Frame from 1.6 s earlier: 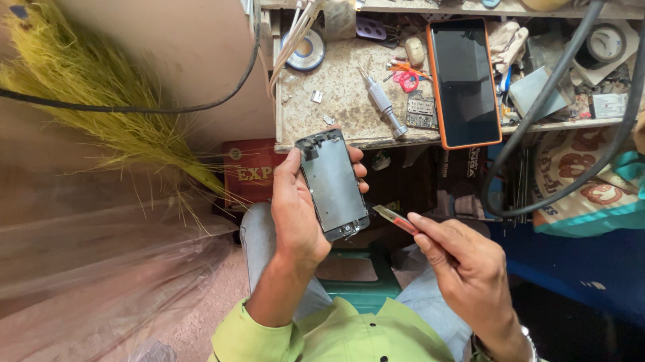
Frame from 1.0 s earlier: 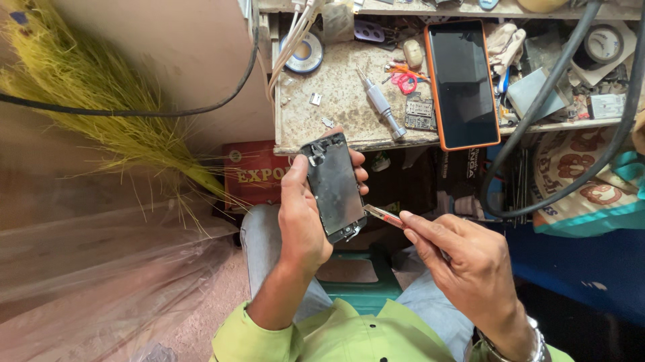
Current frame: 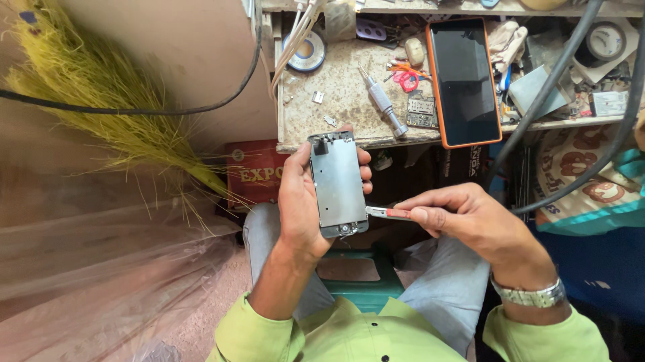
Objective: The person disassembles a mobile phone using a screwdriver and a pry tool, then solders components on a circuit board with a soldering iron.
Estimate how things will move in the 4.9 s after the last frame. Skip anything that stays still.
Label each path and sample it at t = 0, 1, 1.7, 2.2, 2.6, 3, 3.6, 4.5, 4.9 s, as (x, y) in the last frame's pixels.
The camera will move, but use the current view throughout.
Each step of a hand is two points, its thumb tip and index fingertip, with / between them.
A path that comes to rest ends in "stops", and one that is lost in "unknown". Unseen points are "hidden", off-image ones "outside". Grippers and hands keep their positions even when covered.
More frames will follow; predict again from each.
phone screen assembly with metal backplate: (338, 184) (341, 168) (343, 174) (343, 179) (340, 176) (346, 178) (354, 162) (360, 180) (352, 175)
red and silver utility knife: (396, 214) (396, 205) (396, 210) (398, 212) (399, 205) (397, 169) (394, 163) (389, 98) (408, 100)
left hand: (304, 145)/(348, 129) (295, 119)/(361, 128) (302, 130)/(365, 118) (308, 135)/(364, 122) (307, 134)/(358, 122) (315, 141)/(357, 134) (336, 150)/(343, 112) (335, 150)/(363, 125) (331, 151)/(349, 122)
right hand: (416, 216)/(399, 212) (415, 207)/(396, 203) (413, 213)/(396, 204) (411, 217)/(397, 205) (415, 210)/(403, 199) (416, 182)/(407, 163) (413, 173)/(394, 161) (368, 138)/(371, 133) (409, 137)/(396, 123)

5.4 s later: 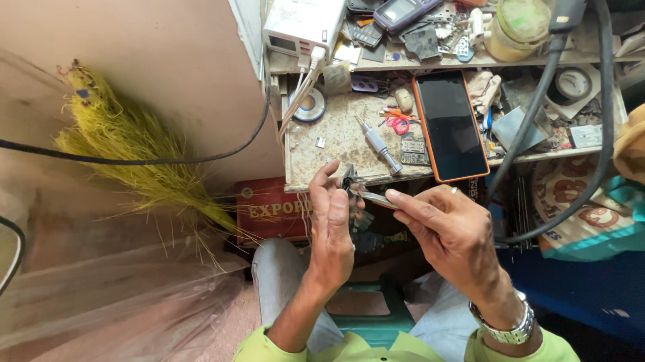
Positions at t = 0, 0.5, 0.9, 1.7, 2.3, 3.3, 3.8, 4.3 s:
phone screen assembly with metal backplate: (353, 199) (352, 200) (347, 208) (343, 207) (338, 205) (329, 203) (332, 203) (336, 204)
red and silver utility knife: (385, 202) (389, 200) (399, 203) (400, 216) (389, 236) (392, 241) (385, 234) (387, 234)
left hand: (337, 194)/(335, 163) (337, 195)/(334, 162) (326, 188)/(333, 161) (310, 177)/(358, 180) (304, 173)/(355, 179) (292, 171)/(341, 168) (294, 172)/(339, 162) (302, 170)/(354, 175)
right hand: (398, 214)/(392, 189) (402, 211)/(396, 188) (398, 216)/(395, 209) (379, 230)/(386, 226) (370, 242)/(371, 225) (400, 249)/(398, 230) (403, 241)/(395, 224) (401, 235)/(387, 237)

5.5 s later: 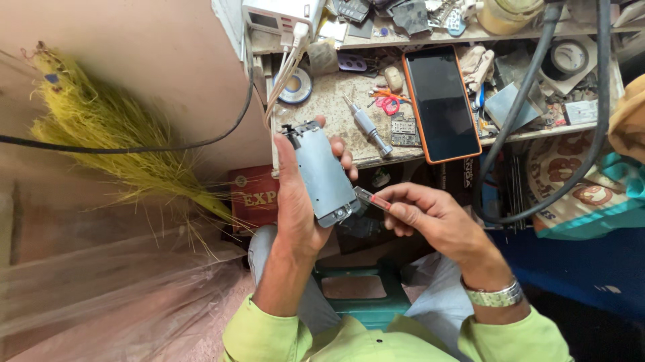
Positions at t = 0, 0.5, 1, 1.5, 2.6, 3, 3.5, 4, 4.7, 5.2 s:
phone screen assembly with metal backplate: (322, 174) (325, 164) (323, 157) (327, 156) (326, 146) (335, 146) (329, 151) (319, 140) stops
red and silver utility knife: (380, 202) (369, 170) (354, 149) (355, 144) (350, 126) (351, 124) (338, 121) (368, 122) (360, 120) (372, 95)
left hand: (272, 139)/(323, 119) (287, 168)/(302, 106) (265, 152)/(300, 102) (273, 154)/(298, 100) (290, 169)/(304, 98) (335, 182)/(295, 81) (330, 180)/(319, 124) (316, 166)/(298, 115) (320, 168)/(311, 119) (318, 162)/(310, 117)
right hand: (395, 208)/(379, 203) (332, 223)/(362, 158) (328, 203)/(349, 146) (330, 193)/(350, 139) (329, 175)/(352, 131) (341, 174)/(357, 126) (340, 171)/(340, 117) (357, 159)/(357, 103) (354, 156)/(358, 105) (388, 121)/(379, 98)

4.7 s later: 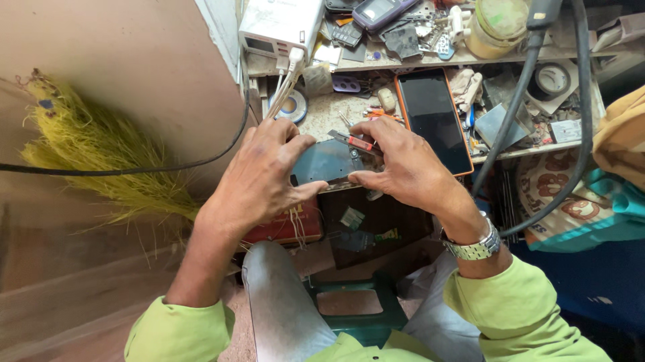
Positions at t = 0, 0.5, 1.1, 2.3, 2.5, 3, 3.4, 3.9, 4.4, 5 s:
phone screen assembly with metal backplate: (322, 163) (323, 161) (318, 148) (313, 132) stops
red and silver utility knife: (358, 144) (369, 121) (363, 116) hidden hidden hidden hidden (367, 107) stops
blue-handled soldering iron: hidden hidden hidden hidden hidden hidden hidden (481, 121) (441, 85) (423, 65)
left hand: (320, 188)/(311, 142) (318, 183)/(310, 140) (315, 173)/(307, 128) (332, 139)/(313, 99) (338, 145)/(321, 104) (338, 121)/(339, 119) (310, 126)/(314, 120) (302, 160)/(295, 108) (307, 161)/(296, 117) (314, 163)/(299, 118)
right hand: (352, 177)/(356, 129) (384, 144)/(376, 122) (382, 137)/(372, 120) unknown

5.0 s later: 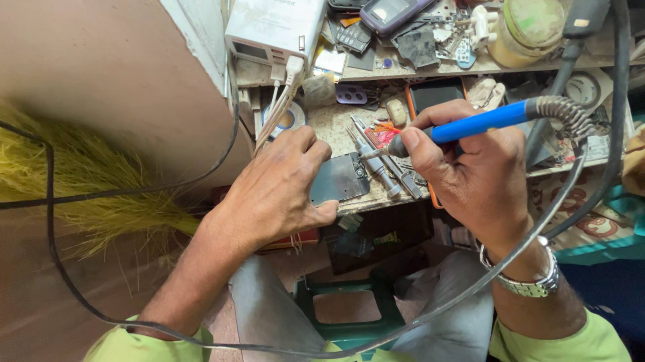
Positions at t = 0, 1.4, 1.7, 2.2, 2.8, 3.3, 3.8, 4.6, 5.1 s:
blue-handled soldering iron: (459, 129) (444, 126) (444, 126) (437, 132) (431, 138) (428, 149) stops
right hand: (407, 133)/(418, 131) (395, 135)/(409, 129) (395, 134)/(409, 130) (385, 152)/(396, 139) (385, 159)/(386, 137) (387, 166)/(395, 148) (384, 169)/(393, 145) (387, 176)/(392, 155) (387, 175)/(390, 153)

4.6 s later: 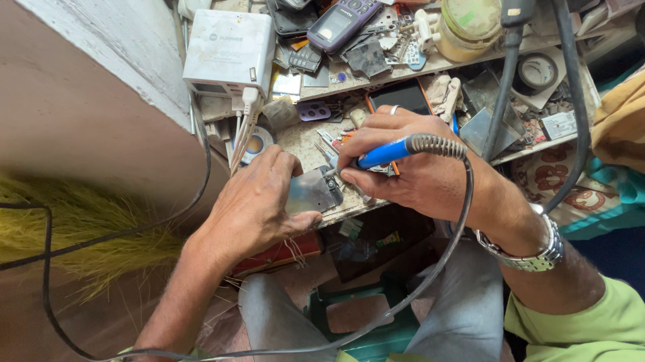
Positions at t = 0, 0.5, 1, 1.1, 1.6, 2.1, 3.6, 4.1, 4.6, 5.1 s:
blue-handled soldering iron: (378, 156) (378, 155) (381, 159) (381, 159) (380, 159) (378, 159) (379, 169) (380, 169) stops
right hand: (344, 183)/(345, 164) (344, 183)/(342, 162) (350, 185)/(347, 164) (351, 186)/(348, 166) (352, 185)/(346, 169) (349, 184)/(345, 165) (354, 191)/(345, 175) (354, 192)/(344, 176) stops

